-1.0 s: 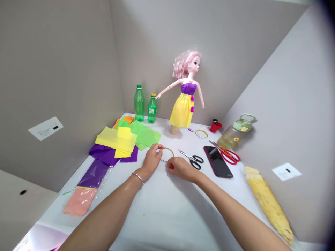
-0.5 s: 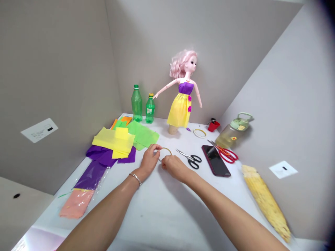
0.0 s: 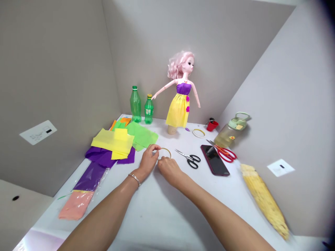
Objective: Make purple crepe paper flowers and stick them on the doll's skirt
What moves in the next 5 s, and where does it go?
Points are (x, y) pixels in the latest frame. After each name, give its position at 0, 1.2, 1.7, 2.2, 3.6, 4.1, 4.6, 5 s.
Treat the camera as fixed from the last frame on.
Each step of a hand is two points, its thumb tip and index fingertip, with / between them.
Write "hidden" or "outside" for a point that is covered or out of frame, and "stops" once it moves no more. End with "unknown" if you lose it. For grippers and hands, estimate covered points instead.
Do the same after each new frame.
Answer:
left hand: (157, 152)/(160, 150) (158, 153)/(161, 151) (158, 153)/(161, 150) (158, 153)/(161, 151) (160, 154)/(162, 152) (161, 155)/(163, 153) (159, 155)/(162, 153) (127, 160)/(130, 159)
right hand: (159, 168)/(160, 166) (170, 170)/(166, 174) (167, 168)/(164, 171) (156, 169)/(157, 165) unknown

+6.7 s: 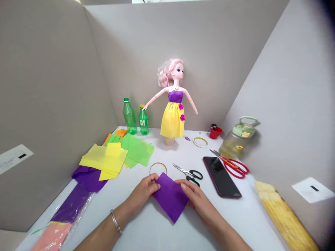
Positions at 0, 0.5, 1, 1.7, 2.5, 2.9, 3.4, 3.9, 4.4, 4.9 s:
purple crepe paper sheet: (171, 197) (170, 188) (171, 188) (173, 214) (171, 212) (169, 213) (170, 211) (170, 212) (158, 170) (151, 167)
left hand: (162, 186)/(159, 186) (159, 179)/(158, 181) (161, 180)/(158, 183) (171, 205)/(167, 203) (165, 193)/(165, 195) (164, 192)/(164, 194) (164, 198)/(163, 197) (165, 202)/(166, 200) (156, 175)/(154, 173) (152, 170)/(150, 166)
right hand: (179, 185)/(174, 187) (181, 183)/(182, 188) (181, 182)/(179, 187) (176, 192)/(174, 191) (177, 194)/(177, 197) (179, 193)/(177, 196) (177, 193)/(176, 194) (176, 195)/(173, 191) (193, 186)/(189, 177) (195, 176)/(184, 174)

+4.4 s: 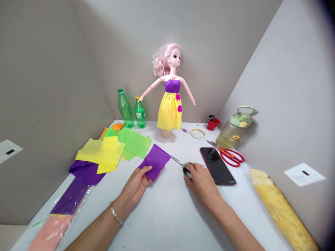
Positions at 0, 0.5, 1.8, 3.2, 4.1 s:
purple crepe paper sheet: (155, 162) (147, 159) (155, 168) (154, 168) (159, 173)
black-handled scissors: (184, 167) (181, 169) (173, 188) (172, 189) (172, 192)
left hand: (153, 166)/(151, 165) (149, 162)/(147, 158) (155, 172)/(158, 159) (154, 171)/(156, 158) (160, 178)/(162, 167)
right hand: (190, 176)/(186, 167) (192, 166)/(181, 165) (172, 198)/(166, 188) (172, 195)/(165, 188) (171, 202)/(165, 194)

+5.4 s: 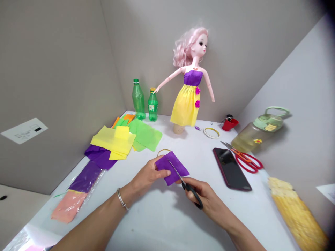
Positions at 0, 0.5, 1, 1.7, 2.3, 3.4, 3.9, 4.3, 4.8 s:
purple crepe paper sheet: (172, 168) (173, 169) (174, 171) (175, 172) (174, 172) (172, 175) (171, 180) stops
left hand: (173, 172)/(174, 161) (174, 173)/(175, 163) (176, 176)/(176, 164) (176, 178)/(177, 166) (176, 177)/(176, 165) (172, 169)/(172, 161) (174, 173)/(173, 163) stops
right hand: (185, 190)/(175, 185) (186, 194)/(177, 190) (184, 195)/(177, 192) (184, 193)/(187, 198) (185, 189)/(188, 196) (186, 195)/(177, 193) (184, 196)/(177, 194) (183, 195)/(177, 190) (185, 193)/(177, 190)

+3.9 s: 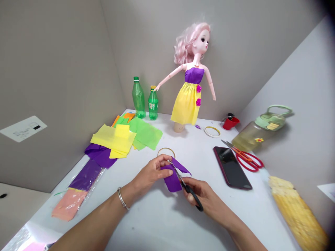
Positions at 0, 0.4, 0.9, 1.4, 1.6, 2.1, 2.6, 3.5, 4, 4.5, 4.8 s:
purple crepe paper sheet: (172, 178) (171, 179) (171, 179) (169, 177) (168, 175) (169, 187) (169, 208) (167, 202) (168, 181) (174, 172) (170, 164)
black-handled scissors: (187, 188) (187, 186) (187, 185) (197, 184) (194, 169) (189, 170) (196, 166) stops
small purple crepe paper piece: (181, 166) (181, 166) (182, 166) (178, 168) (177, 165) (164, 162) (162, 165) (125, 144) stops
left hand: (175, 172)/(173, 162) (175, 173)/(174, 162) (175, 173)/(174, 162) (173, 171)/(172, 160) (172, 169)/(170, 160) (176, 186)/(179, 175) (177, 213)/(186, 198) (174, 201)/(182, 192) (173, 175)/(173, 168) (177, 174)/(176, 169) (172, 163)/(170, 160)
right hand: (185, 195)/(178, 192) (184, 194)/(177, 188) (186, 192)/(178, 188) (208, 188)/(184, 182) (191, 173)/(194, 166) (185, 172)/(182, 165) (170, 164)/(167, 163) (177, 165)/(173, 164) (174, 172)/(173, 168) (178, 173)/(178, 162) (178, 176)/(173, 168)

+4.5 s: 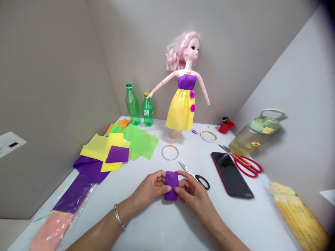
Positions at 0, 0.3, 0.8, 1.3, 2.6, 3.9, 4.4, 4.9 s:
purple crepe paper sheet: (171, 185) (166, 176) (166, 178) (170, 182) (173, 180) (174, 182) stops
left hand: (174, 188)/(173, 181) (168, 176)/(167, 172) (170, 180)/(167, 171) (167, 196)/(169, 192) (170, 193)/(171, 191) (167, 188)/(168, 192) (167, 188)/(168, 191) (166, 187)/(173, 196)
right hand: (175, 186)/(175, 173) (176, 190)/(169, 180) (174, 189)/(173, 188) (178, 191)/(176, 195) (179, 188)/(178, 195) (179, 191)/(178, 197) (180, 192)/(178, 197) (186, 194)/(179, 195)

